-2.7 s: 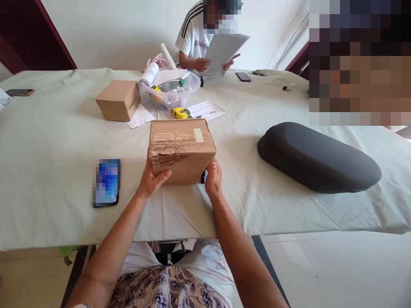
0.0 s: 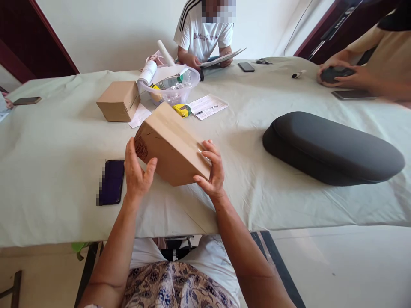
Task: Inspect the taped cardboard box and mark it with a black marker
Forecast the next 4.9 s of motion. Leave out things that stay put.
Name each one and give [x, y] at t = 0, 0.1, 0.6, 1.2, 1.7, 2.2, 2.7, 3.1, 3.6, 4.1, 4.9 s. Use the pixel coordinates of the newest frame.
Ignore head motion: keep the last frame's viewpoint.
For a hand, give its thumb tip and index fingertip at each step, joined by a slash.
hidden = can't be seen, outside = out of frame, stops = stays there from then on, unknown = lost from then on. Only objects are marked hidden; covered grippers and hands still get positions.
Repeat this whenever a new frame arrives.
taped cardboard box with black scribbles: [172, 145] [176, 144] [173, 153] [171, 153] [170, 151] [170, 145] [173, 149] [172, 151] [170, 150] [171, 148] [174, 151]
left hand: [154, 159]/[134, 137] [158, 154]/[137, 134] [151, 159]/[144, 150] [173, 166]/[133, 152] [152, 162]/[137, 152] [150, 166]/[146, 158] [150, 161]/[144, 155] [171, 165]/[146, 154] [158, 161]/[139, 153] [142, 159]/[140, 153] [150, 161]/[140, 155]
right hand: [193, 179]/[201, 152] [201, 175]/[203, 152] [191, 166]/[205, 145] [185, 166]/[202, 149] [204, 160]/[206, 142] [194, 166]/[192, 156] [207, 158]/[209, 149] [181, 165]/[199, 155] [194, 159]/[201, 154] [203, 158]/[205, 149] [204, 157]/[209, 158]

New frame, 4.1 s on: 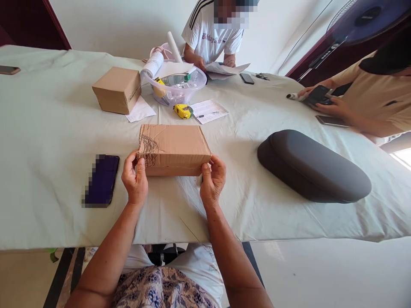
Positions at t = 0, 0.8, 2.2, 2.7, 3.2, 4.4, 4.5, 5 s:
taped cardboard box with black scribbles: [174, 150] [177, 153] [179, 150] [177, 151] [171, 154] [171, 139] [171, 137] [172, 144]
left hand: [141, 159]/[139, 151] [150, 161]/[139, 154] [171, 173]/[155, 150] [168, 173]/[140, 150] [154, 166]/[130, 148] [148, 165]/[138, 155] [150, 163]/[138, 152] [161, 165]/[135, 148]
right hand: [206, 164]/[209, 155] [208, 163]/[211, 165] [180, 173]/[206, 151] [191, 173]/[211, 153] [206, 168]/[209, 153] [198, 167]/[196, 166] [200, 166]/[199, 164] [201, 166]/[205, 160]

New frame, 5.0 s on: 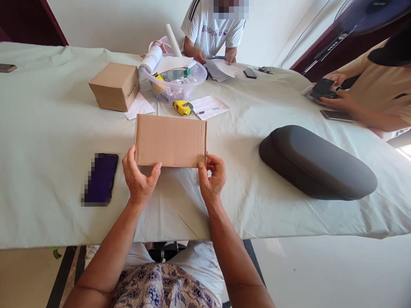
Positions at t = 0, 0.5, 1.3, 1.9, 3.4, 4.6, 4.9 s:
taped cardboard box with black scribbles: [171, 141] [170, 146] [165, 145] [163, 143] [171, 142] [161, 144] [168, 138]
left hand: [159, 163]/[133, 146] [171, 168]/[142, 150] [142, 159]/[129, 149] [141, 156]/[128, 146] [140, 157]/[147, 161] [143, 166]/[140, 151] [148, 162]/[141, 149]
right hand: [201, 164]/[204, 157] [180, 168]/[199, 158] [195, 162]/[199, 156] [192, 166]/[190, 167] [187, 153]/[196, 153] [185, 164]/[190, 150] [171, 164]/[177, 155]

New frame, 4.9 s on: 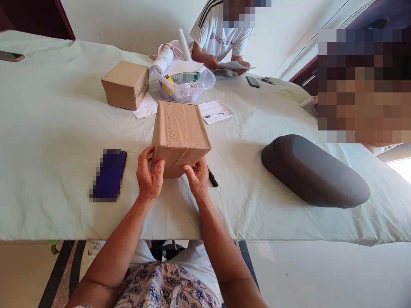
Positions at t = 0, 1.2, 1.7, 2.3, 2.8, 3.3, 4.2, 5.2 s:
taped cardboard box with black scribbles: [180, 138] [158, 124] [170, 130] [186, 138] [188, 138] [182, 136] [180, 141] [177, 131]
left hand: [161, 161]/[154, 147] [168, 158]/[151, 146] [174, 162]/[156, 148] [178, 169]/[160, 148] [175, 169]/[159, 146] [164, 164]/[151, 143] [164, 160]/[152, 138] [168, 158]/[154, 146]
right hand: [183, 164]/[187, 155] [181, 164]/[182, 160] [184, 165]/[187, 170] [211, 158]/[211, 137] [220, 134]/[215, 110] [222, 112]/[214, 119] [205, 152]/[196, 148] [193, 157]/[192, 153]

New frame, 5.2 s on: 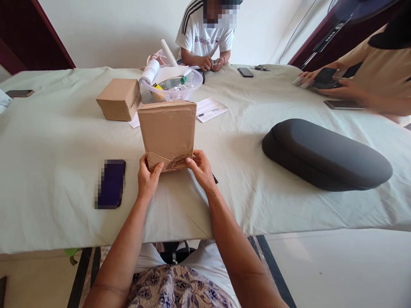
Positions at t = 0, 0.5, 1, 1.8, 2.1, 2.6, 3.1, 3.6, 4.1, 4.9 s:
black marker: [206, 167] [206, 167] [206, 167] [206, 167] [206, 167] [206, 167] [214, 158] [185, 180] [203, 169] [205, 160]
left hand: [162, 162]/[149, 152] [170, 166]/[142, 148] [170, 166]/[142, 149] [161, 161]/[141, 148] [160, 162]/[143, 149] [159, 161]/[142, 147] [160, 159]/[143, 146] stops
right hand: [186, 158]/[186, 154] [176, 163]/[183, 156] [176, 163]/[183, 157] [178, 162]/[182, 152] [177, 163]/[181, 153] [202, 168]/[207, 153] [209, 158]/[210, 152] [174, 176]/[173, 178] [192, 161]/[192, 168] [202, 167]/[200, 156]

